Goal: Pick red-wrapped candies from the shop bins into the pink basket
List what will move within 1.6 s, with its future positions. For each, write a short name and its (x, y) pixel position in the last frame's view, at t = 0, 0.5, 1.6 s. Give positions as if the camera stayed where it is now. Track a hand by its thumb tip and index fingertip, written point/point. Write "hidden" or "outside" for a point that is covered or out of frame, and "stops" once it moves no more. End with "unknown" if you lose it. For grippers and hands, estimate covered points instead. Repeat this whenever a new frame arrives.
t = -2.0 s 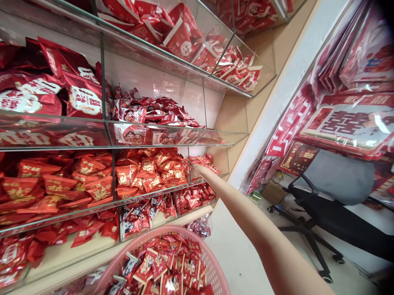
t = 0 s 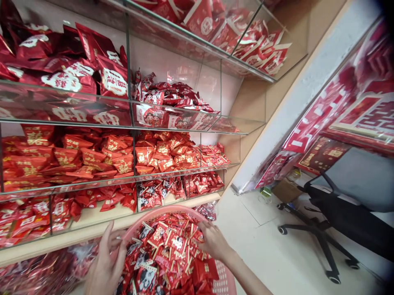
left hand: (127, 241)/(113, 220) (126, 249)/(116, 228) (142, 258)/(144, 240)
right hand: (201, 240)/(198, 227) (204, 241)/(201, 229) (185, 238)/(177, 231)

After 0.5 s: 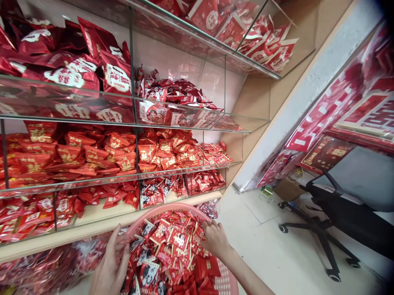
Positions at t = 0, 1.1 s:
left hand: (128, 249)/(118, 227) (144, 257)/(146, 240)
right hand: (206, 240)/(202, 229) (187, 238)/(178, 230)

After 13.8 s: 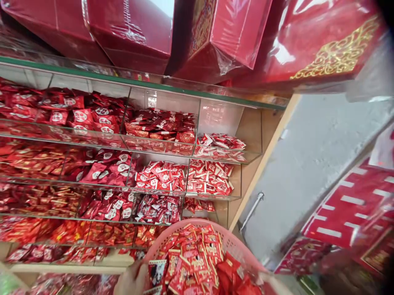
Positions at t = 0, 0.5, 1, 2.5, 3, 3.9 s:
pink plastic basket: (200, 269) (197, 271) (198, 266) (191, 286) (187, 274) (186, 274)

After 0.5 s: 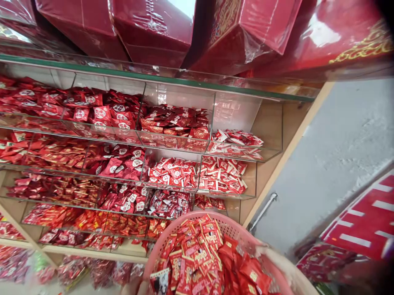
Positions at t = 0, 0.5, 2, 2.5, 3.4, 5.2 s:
pink plastic basket: (209, 264) (210, 260) (203, 278) (199, 266) (198, 266) (200, 258)
right hand: (255, 255)/(243, 243) (250, 252)/(238, 240) (233, 233)/(227, 229) (206, 250)/(205, 227) (238, 262)/(232, 228) (228, 164)/(228, 159)

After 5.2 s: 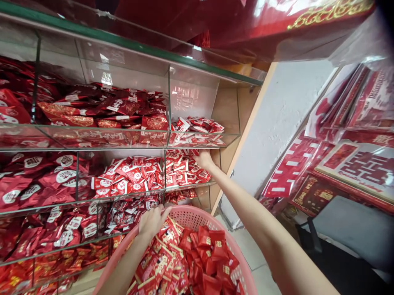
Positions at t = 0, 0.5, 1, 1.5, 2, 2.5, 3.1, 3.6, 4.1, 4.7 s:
pink plastic basket: (179, 262) (180, 274) (179, 271) (179, 269) (179, 253) (180, 246) (179, 246) (180, 257) (178, 265) (179, 275)
handful of red-and-white candies: (196, 154) (192, 200) (183, 216) (192, 215) hidden hidden hidden hidden hidden hidden
right hand: (195, 155)/(194, 150) (194, 208)/(187, 199) (183, 228)/(176, 220) (187, 220)/(190, 214) (188, 190)/(189, 191) (174, 163)/(173, 154) (173, 158)/(170, 152) (178, 155)/(173, 154) (185, 153)/(182, 154) (200, 220)/(196, 223)

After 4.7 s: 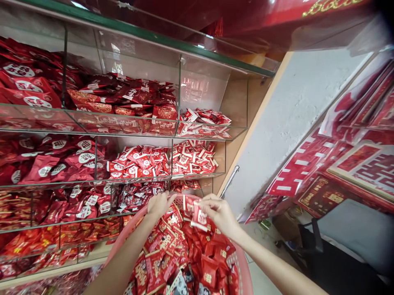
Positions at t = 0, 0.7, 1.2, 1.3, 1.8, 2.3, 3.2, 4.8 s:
pink plastic basket: (180, 252) (180, 252) (178, 247) (178, 246) (179, 237) (180, 237) (179, 238) (178, 253)
red candy packet with white ends: (199, 216) (191, 246) stops
red candy packet with white ends: (190, 204) (194, 216) hidden hidden hidden hidden hidden hidden
few red-and-white candy packets: hidden hidden hidden hidden hidden hidden (177, 146) (193, 205)
right hand: (202, 205)/(197, 208) (187, 208)/(188, 211) unknown

